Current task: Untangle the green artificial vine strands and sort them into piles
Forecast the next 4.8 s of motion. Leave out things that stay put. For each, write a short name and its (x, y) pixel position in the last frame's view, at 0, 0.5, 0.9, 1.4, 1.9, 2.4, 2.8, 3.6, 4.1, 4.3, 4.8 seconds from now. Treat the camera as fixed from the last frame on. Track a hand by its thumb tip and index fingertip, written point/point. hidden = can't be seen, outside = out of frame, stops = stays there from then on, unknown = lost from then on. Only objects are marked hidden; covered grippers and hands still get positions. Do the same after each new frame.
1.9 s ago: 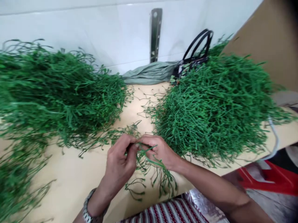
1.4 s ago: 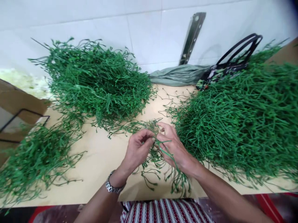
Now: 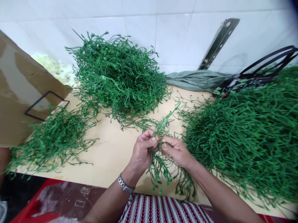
long green artificial vine strand: (162, 126) (166, 137) (175, 129) (161, 123) (169, 124) (164, 121) (178, 123) (166, 121) (163, 121) (163, 122) (157, 122)
left hand: (159, 139)/(155, 139) (160, 137)/(162, 139) (161, 135)/(158, 136) (161, 135)/(156, 135) (166, 137)/(161, 135) (168, 134)/(160, 134) (183, 133)/(175, 130) (161, 125)/(157, 128) (160, 127)/(157, 127) (159, 129)/(157, 126) (161, 129)/(158, 126)
right hand: (161, 144)/(161, 152) (161, 139)/(158, 142) (162, 139)/(157, 143) (160, 144)/(157, 149) (165, 148)/(159, 152) (176, 143)/(169, 148) (174, 143)/(171, 145) (169, 136)/(163, 136) (158, 138)/(156, 138) (160, 136)/(156, 137) (158, 138)/(156, 136)

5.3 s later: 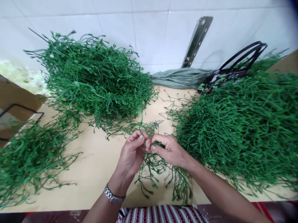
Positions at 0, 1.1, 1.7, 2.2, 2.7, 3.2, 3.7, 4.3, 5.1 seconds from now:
long green artificial vine strand: (142, 129) (122, 104) (141, 116) (149, 132) (144, 134) (143, 135) (141, 127) (141, 123) (151, 116)
left hand: (148, 135)/(147, 137) (135, 133)/(134, 136) (144, 128)/(143, 126) (147, 144)/(147, 142) (144, 146)/(145, 146) (145, 147)/(144, 152) (143, 146)/(144, 149) (149, 147)/(148, 148) unknown
right hand: (150, 147)/(148, 151) (167, 127)/(162, 128) (149, 144)/(149, 146) (153, 143)/(150, 144) (154, 147)/(148, 147) (153, 149)/(148, 149) (147, 150)/(147, 148) (151, 150)/(148, 150) (183, 166)/(180, 168)

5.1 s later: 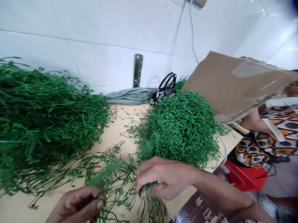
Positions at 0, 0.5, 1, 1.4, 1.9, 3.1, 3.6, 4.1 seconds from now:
long green artificial vine strand: (103, 150) (110, 143) (118, 136) (113, 139) (120, 143) (116, 169) (91, 163) (102, 145)
right hand: (143, 197)/(140, 203) (165, 125)/(165, 120) (171, 129)/(171, 120) (170, 132)/(172, 121) (124, 174)/(121, 171) (127, 175)/(130, 183) (127, 190)/(125, 199) (107, 186)/(110, 194)

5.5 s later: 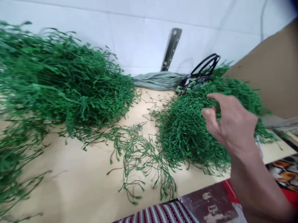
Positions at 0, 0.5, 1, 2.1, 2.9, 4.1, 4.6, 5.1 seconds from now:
branched green artificial vine sprig: hidden hidden hidden (130, 137) (148, 140) (134, 151) (133, 141) (130, 151)
loose tangle of green vine sprigs: (139, 155) (139, 155) (132, 156) (104, 151) (114, 157) (89, 148) stops
right hand: (199, 113)/(202, 101) (204, 106)/(198, 100) (165, 158)/(160, 158) (144, 149)/(142, 153) (167, 146)/(161, 147) (145, 158)/(141, 146) (131, 151)/(129, 149) (121, 165)/(125, 166)

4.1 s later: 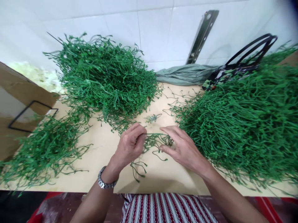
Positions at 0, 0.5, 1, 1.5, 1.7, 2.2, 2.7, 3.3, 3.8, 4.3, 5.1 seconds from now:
branched green artificial vine sprig: (154, 138) (153, 129) (150, 138) (152, 138) (150, 138) (148, 138) (145, 139) (156, 148) (156, 146) (158, 149) (157, 154)
left hand: (146, 135)/(149, 139) (146, 136)/(146, 141) (141, 139)/(142, 140) (145, 140)/(143, 138) (142, 139)/(139, 138) (144, 140)/(142, 138) (140, 140)/(141, 145) (153, 147)/(155, 149) (154, 145)/(155, 149) (159, 147)/(161, 151) (155, 154)/(153, 164)
right hand: (163, 146)/(160, 134) (151, 137)/(149, 136) (142, 147)/(145, 149) (146, 147)/(147, 143) (148, 145)/(150, 143) (147, 152)/(151, 154) (162, 154)/(159, 158) (156, 150)/(151, 142) (159, 145)/(155, 144) (161, 145)/(158, 145) (163, 154)/(163, 154)

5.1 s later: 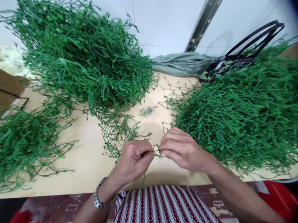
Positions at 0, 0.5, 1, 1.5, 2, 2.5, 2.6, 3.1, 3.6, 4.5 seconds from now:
branched green artificial vine sprig: (154, 152) (150, 151) (150, 157) (148, 152) (146, 148) (154, 176) (154, 176) (144, 146) (146, 150) (138, 140)
left hand: (151, 152)/(150, 163) (149, 149)/(146, 158) (146, 159)/(143, 171) (149, 149)/(148, 157) (149, 140)/(151, 143) (139, 175)/(140, 187) (138, 180)/(137, 195) (150, 136)/(149, 138) (150, 137)/(150, 139) (144, 127)/(145, 132)
right hand: (161, 153)/(160, 152) (167, 136)/(163, 139) (158, 160)/(162, 164) (164, 141)/(163, 147) (148, 144)/(143, 137) (163, 169)/(163, 177) (169, 174)/(170, 184) (158, 135)/(154, 135) (148, 146)/(146, 152) (167, 130)/(162, 129)

